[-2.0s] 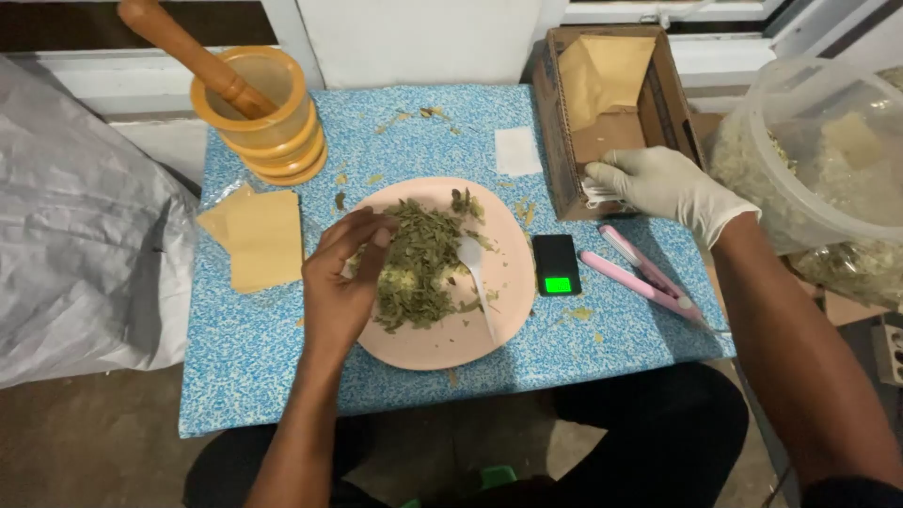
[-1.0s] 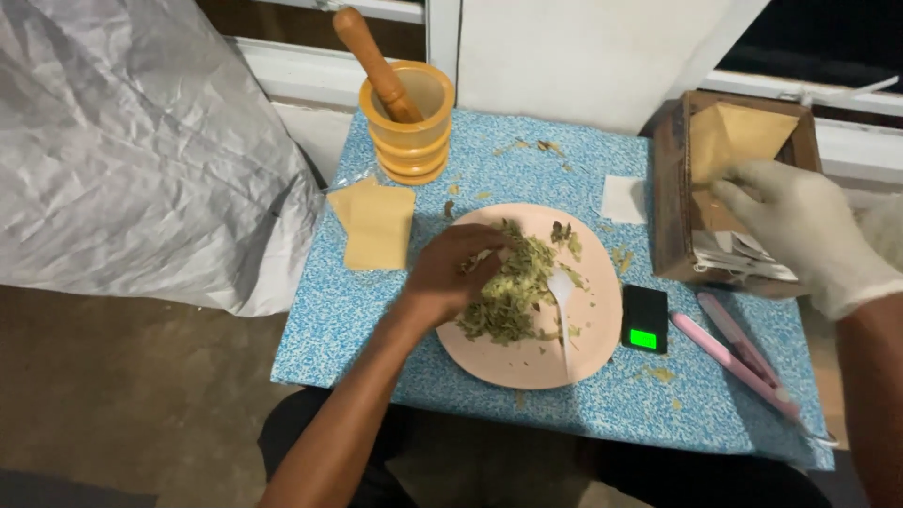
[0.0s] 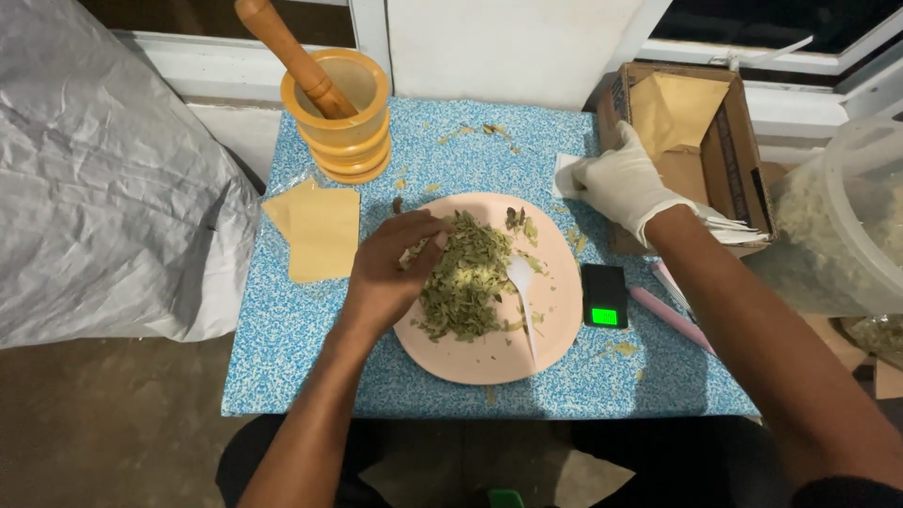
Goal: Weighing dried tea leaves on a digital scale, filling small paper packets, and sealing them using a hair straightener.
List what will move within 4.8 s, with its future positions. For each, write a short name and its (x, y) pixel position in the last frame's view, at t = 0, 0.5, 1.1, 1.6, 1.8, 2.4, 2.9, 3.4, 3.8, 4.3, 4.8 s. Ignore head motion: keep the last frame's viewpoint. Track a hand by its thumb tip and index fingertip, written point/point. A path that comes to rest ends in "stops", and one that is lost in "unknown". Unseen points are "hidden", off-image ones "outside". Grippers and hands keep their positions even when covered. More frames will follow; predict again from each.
white paper tea bag: (566, 176) (569, 172) (571, 167) (541, 181) (528, 200) (479, 269) (482, 254) (478, 260) (471, 264) (454, 252) (446, 246)
left hand: (435, 232)/(449, 222) (436, 233)/(450, 222) (439, 233)/(450, 226) (452, 236)/(456, 208) (445, 230)/(444, 191) (474, 264)/(467, 242) (464, 246)/(463, 241) (462, 248)/(465, 238) (491, 289)/(469, 234) (467, 261)/(449, 232) (461, 255)/(443, 226)
right hand: (578, 195)/(587, 185) (581, 168)/(585, 158) (587, 168)/(589, 161) (551, 176)/(553, 178) (537, 195)/(532, 192) (493, 263)/(493, 259) (511, 240)/(499, 225) (492, 270)/(482, 253) (490, 262)/(479, 251) (515, 249)/(500, 235) (545, 291)/(528, 295)

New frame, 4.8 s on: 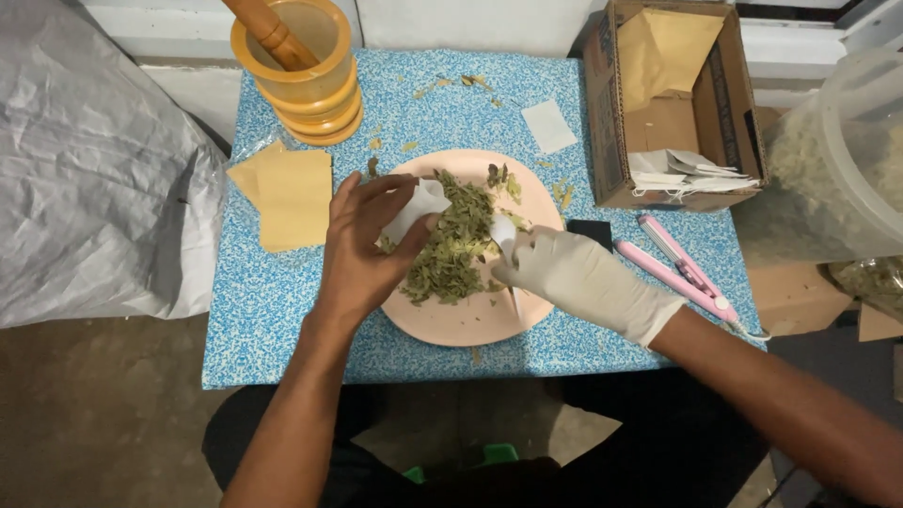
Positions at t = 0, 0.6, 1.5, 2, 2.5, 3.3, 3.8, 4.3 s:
white paper tea bag: (418, 207) (419, 209) (423, 217) (422, 231) (427, 236) (440, 241) (443, 242) (448, 243)
white plastic spoon: (506, 247) (525, 238) (511, 252) (512, 245) (539, 229) (553, 203) (541, 199) (531, 205)
left hand: (436, 217)/(416, 187) (436, 219)/(418, 186) (440, 227)/(422, 190) (434, 237)/(426, 198) (439, 243)/(436, 199) (457, 252)/(450, 204) stops
right hand: (527, 251)/(510, 257) (535, 261)/(534, 257) (517, 248)/(507, 244) (519, 242)/(510, 239) (556, 226)/(543, 220) (573, 193)/(560, 191) (559, 189)/(543, 188) (548, 195)/(535, 194)

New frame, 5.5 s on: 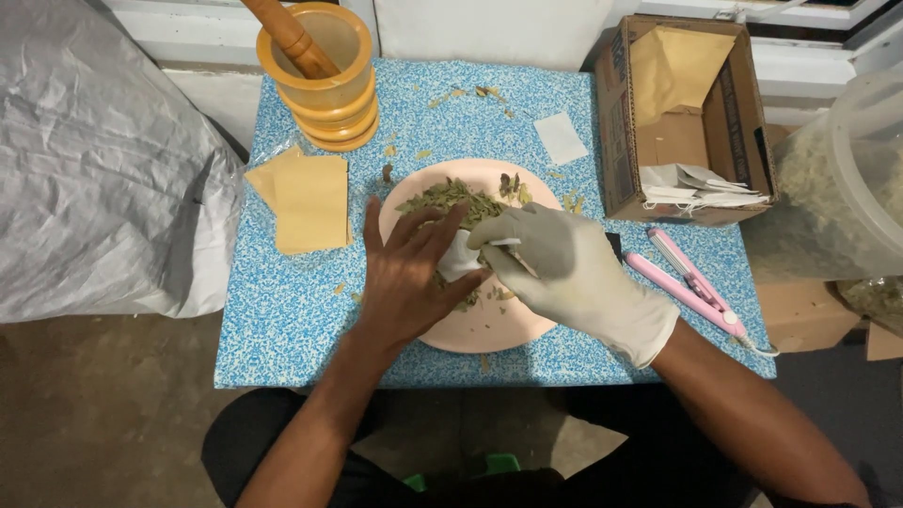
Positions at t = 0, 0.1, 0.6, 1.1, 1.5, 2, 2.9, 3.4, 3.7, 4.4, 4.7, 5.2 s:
white paper tea bag: (459, 257) (458, 255) (434, 243) (431, 242) (430, 244) (430, 246) (426, 245) (424, 251) (425, 255) (427, 256) (438, 259) (445, 268)
white plastic spoon: (501, 243) (501, 243) (578, 197) (567, 200) (546, 206) (550, 213) (543, 270) (528, 266) (513, 260) (518, 258) (548, 240) (528, 242)
left hand: (485, 270)/(466, 205) (483, 267)/(468, 206) (466, 254)/(444, 197) (459, 255)/(436, 190) (462, 260)/(441, 205) (458, 259)/(438, 205) (457, 257)/(437, 202) (457, 261)/(441, 204) (455, 263)/(441, 207) (457, 265)/(443, 208) (465, 268)/(451, 213) (477, 275)/(462, 220)
right hand: (489, 246)/(472, 235) (489, 247)/(472, 236) (595, 191)/(578, 182) (584, 205)/(570, 194) (557, 204)/(540, 197) (564, 208)/(547, 202) (558, 263)/(544, 262) (539, 263)/(529, 261) (525, 258)/(514, 251) (531, 259)/(518, 252) (565, 235)/(548, 228) (545, 238)/(529, 233)

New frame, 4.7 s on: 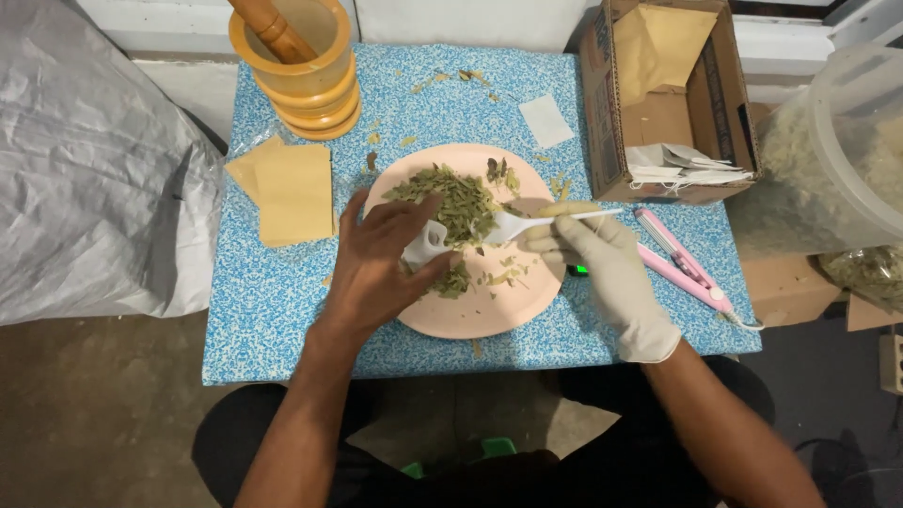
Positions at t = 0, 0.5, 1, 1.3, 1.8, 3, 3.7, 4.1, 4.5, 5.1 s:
white paper tea bag: (426, 244) (434, 254) (436, 255) (436, 253) (408, 233) stops
white plastic spoon: (536, 222) (516, 223) (496, 235) (496, 233) (546, 250) (534, 236) (518, 240) (516, 240) (540, 216) (540, 163)
left hand: (454, 253)/(437, 197) (467, 259)/(449, 204) (468, 258)/(451, 206) (466, 255)/(449, 204) (438, 238)/(420, 182) stops
right hand: (553, 216)/(536, 210) (533, 219)/(517, 215) (509, 237)/(490, 222) (518, 233)/(492, 220) (560, 250)/(549, 244) (553, 227)/(534, 225) (532, 235)/(519, 231) (529, 238)/(515, 231) (560, 213)/(546, 202) (553, 167)/(542, 153)

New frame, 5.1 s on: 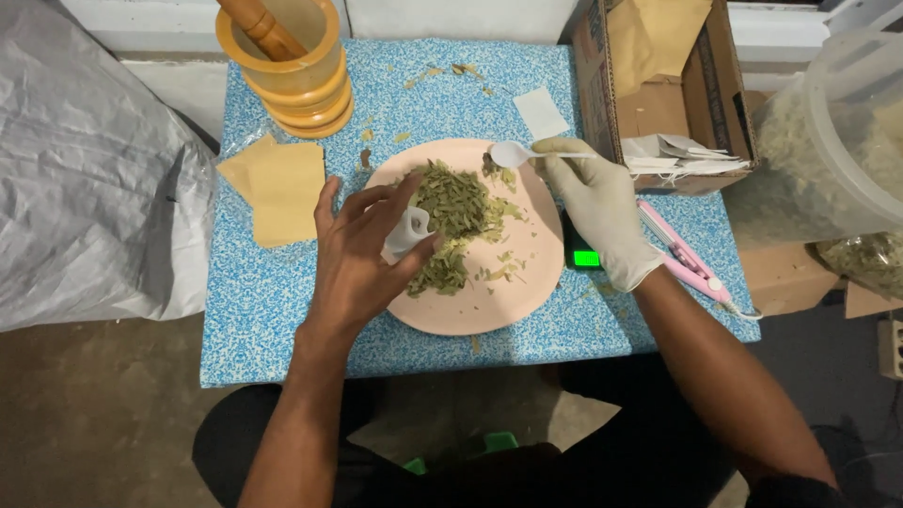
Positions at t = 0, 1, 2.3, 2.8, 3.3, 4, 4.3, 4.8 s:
white plastic spoon: (536, 155) (533, 224) (553, 195) (541, 159) (545, 231) (504, 253) (521, 232) (510, 268)
right hand: (549, 160)/(539, 145) (550, 219)/(534, 213) (576, 189)/(557, 184) (558, 162)/(547, 155) (566, 226)/(549, 222) (518, 248)/(509, 248) (539, 224)/(527, 225) (524, 261)/(516, 263)

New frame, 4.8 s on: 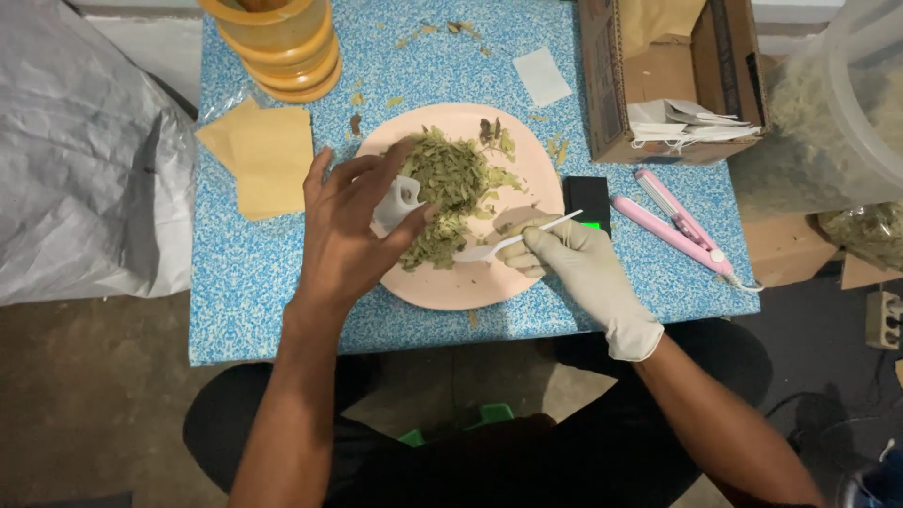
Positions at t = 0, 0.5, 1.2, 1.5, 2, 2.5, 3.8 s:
white plastic spoon: (508, 241) (507, 229) (529, 202) (554, 136) (553, 132) (523, 227) (521, 220)
right hand: (523, 234)/(514, 235) (520, 223)/(510, 221) (542, 198)/(528, 192) (567, 135)/(550, 127) (570, 132)/(553, 123) (540, 219)/(527, 217) (533, 217)/(520, 212)

